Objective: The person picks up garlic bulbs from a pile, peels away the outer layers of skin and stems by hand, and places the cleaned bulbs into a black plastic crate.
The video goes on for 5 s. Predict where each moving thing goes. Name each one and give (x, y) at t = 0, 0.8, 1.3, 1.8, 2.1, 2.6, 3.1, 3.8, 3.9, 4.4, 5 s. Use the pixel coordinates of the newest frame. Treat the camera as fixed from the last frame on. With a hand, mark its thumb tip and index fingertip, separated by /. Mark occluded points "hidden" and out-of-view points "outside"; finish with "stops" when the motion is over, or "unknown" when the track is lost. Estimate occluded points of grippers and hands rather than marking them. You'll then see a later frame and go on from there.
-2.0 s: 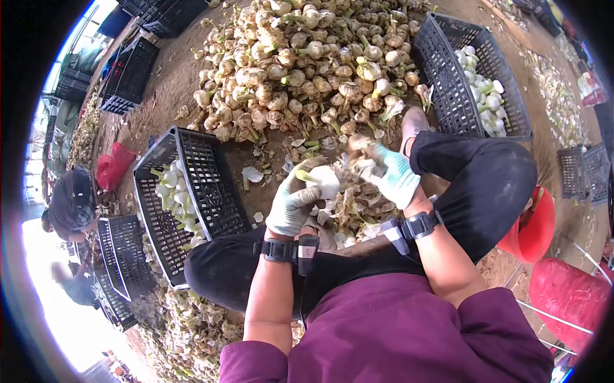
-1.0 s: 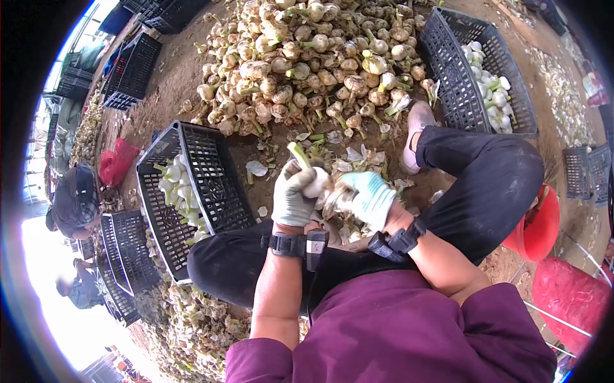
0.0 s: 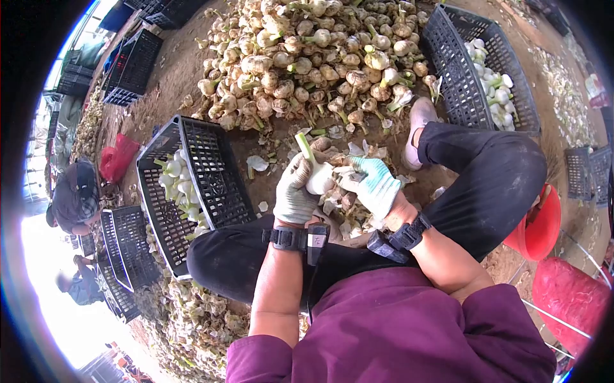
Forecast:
garlic bulb with green stem: (319, 177) (312, 179) (315, 184) (317, 185) (312, 181) (283, 175) (304, 175) hidden hidden hidden hidden
garlic bulb with green stem: hidden hidden hidden hidden hidden hidden hidden (269, 76) (269, 78) (332, 157) (334, 187)
small knife: (349, 176) (345, 177) (342, 174) (346, 176) (341, 189) (338, 182) (335, 175) (342, 163) (343, 162) (347, 154) (354, 170)
left hand: (304, 159)/(320, 153) (301, 159)/(316, 160) (306, 161)/(322, 162) (309, 165)/(325, 165) (286, 161)/(310, 161) (252, 161)/(272, 159) (275, 150)/(300, 154) (280, 72)/(269, 86) (278, 75)/(268, 86) (346, 176)/(331, 148) (327, 188)/(332, 164)
right hand: (342, 180)/(339, 166) (334, 185)/(336, 175) (332, 180)/(325, 170) (341, 184)/(336, 170) (335, 188)/(334, 184) (378, 158)/(378, 149) (326, 180)/(322, 163) (342, 159)/(335, 153) (342, 157)/(337, 153) (337, 157)/(336, 147) (347, 172)/(349, 164)

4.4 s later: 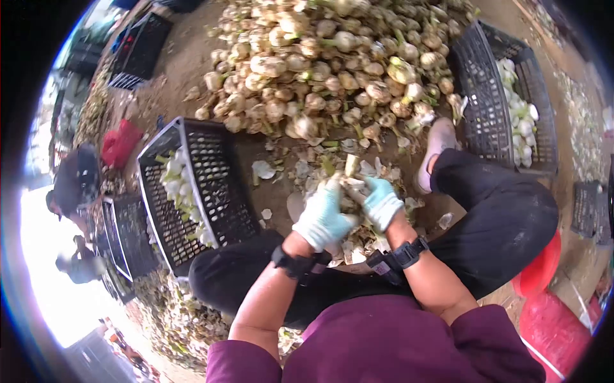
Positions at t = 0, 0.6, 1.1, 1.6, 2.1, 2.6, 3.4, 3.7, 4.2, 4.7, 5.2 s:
garlic bulb with green stem: (343, 190) (342, 227) (313, 201) (334, 229) (325, 212) (238, 201) hidden hidden hidden hidden hidden
garlic bulb with green stem: hidden hidden hidden hidden hidden hidden (336, 164) (359, 195) (345, 218) (327, 214) (320, 214)
small knife: (360, 189) (365, 210) (365, 221) (356, 226) (348, 230) (363, 211) (374, 187) (375, 193) (374, 215) (368, 223) (369, 215)
left hand: (356, 213)/(344, 179) (336, 236)/(343, 203) (295, 199)/(317, 184) (326, 251)/(329, 192) (312, 203)/(313, 191) (210, 213)/(228, 185) (339, 177)/(330, 157) (368, 213)/(358, 176) (361, 245)/(350, 202) (310, 217)/(323, 192) (298, 201)/(316, 193)
right hand: (349, 191)/(349, 177) (358, 213)/(360, 202) (347, 215)/(344, 206) (395, 180)/(398, 161) (344, 228)/(343, 219) (358, 205)/(359, 182) (362, 184)/(369, 175) (363, 191)/(365, 179) (376, 222)/(371, 209) (365, 216)/(360, 199) (366, 213)/(359, 202)

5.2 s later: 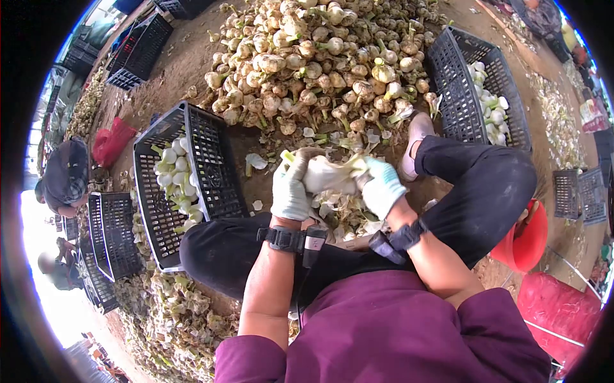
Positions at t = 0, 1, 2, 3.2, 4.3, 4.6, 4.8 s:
garlic bulb with green stem: (319, 173) (327, 180) (266, 161) hidden hidden hidden hidden
garlic bulb with green stem: hidden hidden hidden (346, 162) (328, 158) (332, 163) (337, 166)
small knife: (364, 177) (353, 178) (328, 197) (359, 159) (369, 170) (374, 167) (376, 165)
left hand: (302, 153)/(316, 152) (336, 169)/(320, 157) (238, 153)/(265, 143) (355, 168)/(344, 142) (311, 152)/(333, 157) (325, 166)/(328, 151) (333, 169)/(331, 153)
right hand: (361, 174)/(354, 165) (343, 176)/(348, 172) (324, 193)/(323, 185) (355, 158)/(355, 153) (358, 163)/(354, 157) (372, 161)/(372, 153) (363, 163)/(360, 152)

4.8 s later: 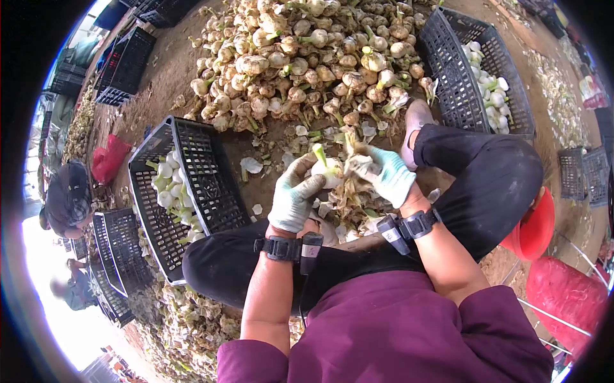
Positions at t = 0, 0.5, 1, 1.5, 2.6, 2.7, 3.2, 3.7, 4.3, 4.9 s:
garlic bulb with green stem: (327, 172) (331, 173) (336, 176) (329, 169) (369, 168) (371, 166) (380, 165) (363, 157) (343, 137) hidden
small knife: (369, 168) (362, 179) (358, 177) (354, 175) hidden hidden (399, 167) (376, 163) (393, 153) (409, 145)
left hand: (322, 177)/(321, 158) (328, 179)/(324, 159) (330, 183)/(327, 162) (314, 167)/(327, 158) (362, 157)/(366, 150) (365, 155)/(368, 147) (378, 152)/(380, 147) (350, 138)/(359, 138) (326, 113)/(344, 119) (359, 129)/(360, 117)
right hand: (355, 167)/(351, 155) (349, 177)/(354, 161) (359, 168)/(359, 158) (350, 173)/(354, 164) (389, 159)/(379, 154) (395, 156)/(386, 149) (390, 168)/(384, 158) (375, 162)/(373, 161) (374, 159)/(373, 148) (404, 138)/(401, 136)

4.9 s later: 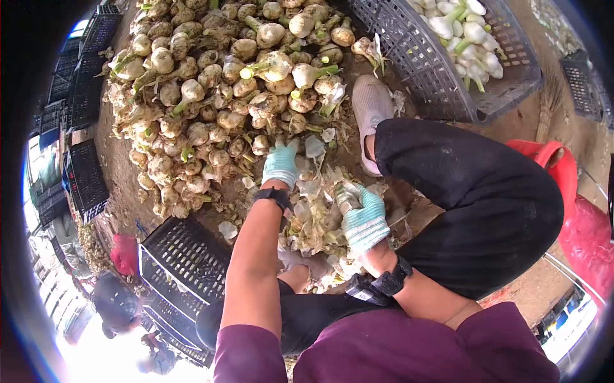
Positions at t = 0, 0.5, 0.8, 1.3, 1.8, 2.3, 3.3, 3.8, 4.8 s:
garlic bulb with green stem: (286, 142) (299, 240) (297, 264) (297, 275) (293, 263) (290, 265) (285, 266) (282, 267) (287, 270)
small knife: (349, 201) (313, 229) (312, 251) (318, 267) (320, 255) (310, 262) (313, 261) (318, 273) (311, 275)
left hand: (299, 163)/(295, 143) (313, 256)/(290, 233) (309, 281)/(290, 261) (305, 296)/(293, 272) (300, 293)/(283, 264) (299, 283)/(280, 266) (291, 291)/(271, 265) (254, 277)/(278, 261) (272, 285)/(273, 263)
right hand: (338, 199)/(337, 188) (304, 236)/(297, 228) (309, 263)/(297, 253) (317, 270)/(299, 267) (307, 260)/(308, 249) (305, 265)/(311, 250) (306, 261)/(307, 248) (306, 277)/(299, 264) (304, 280)/(303, 264)

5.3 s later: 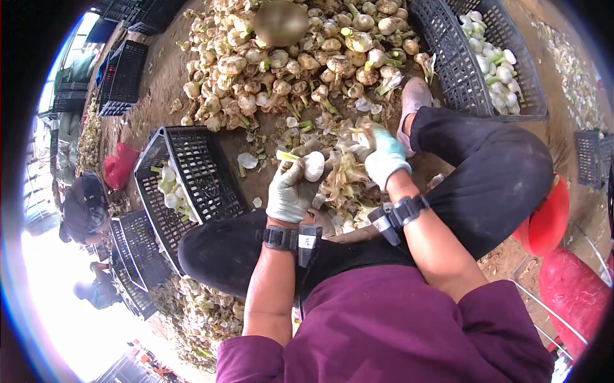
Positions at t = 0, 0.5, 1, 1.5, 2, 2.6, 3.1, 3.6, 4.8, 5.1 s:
garlic bulb with green stem: (312, 166) (459, 39) hidden hidden hidden hidden hidden hidden hidden hidden
garlic bulb with green stem: hidden hidden (318, 93) (336, 161) (319, 179) (310, 172) (308, 175) (310, 174) (306, 192) (305, 193)
small knife: hidden hidden hidden (352, 150) (346, 175) (354, 170) (356, 161) (327, 185) stops
left hand: (298, 161)/(307, 148) (345, 83)/(342, 71) (326, 111)/(325, 95) (342, 167)/(335, 145) (327, 192)/(319, 161) (287, 170)/(298, 159) (289, 165)/(300, 159) (287, 156)/(302, 154) (292, 156)/(317, 156) (286, 159)/(308, 172)
right hand: (358, 145)/(360, 132) (362, 141)/(359, 139) (363, 143)/(360, 129) (343, 151)/(343, 149) (342, 180)/(337, 171) (342, 167)/(344, 160) (350, 163)/(348, 156) (318, 189)/(319, 177) (322, 191)/(315, 176) (326, 195)/(315, 181)

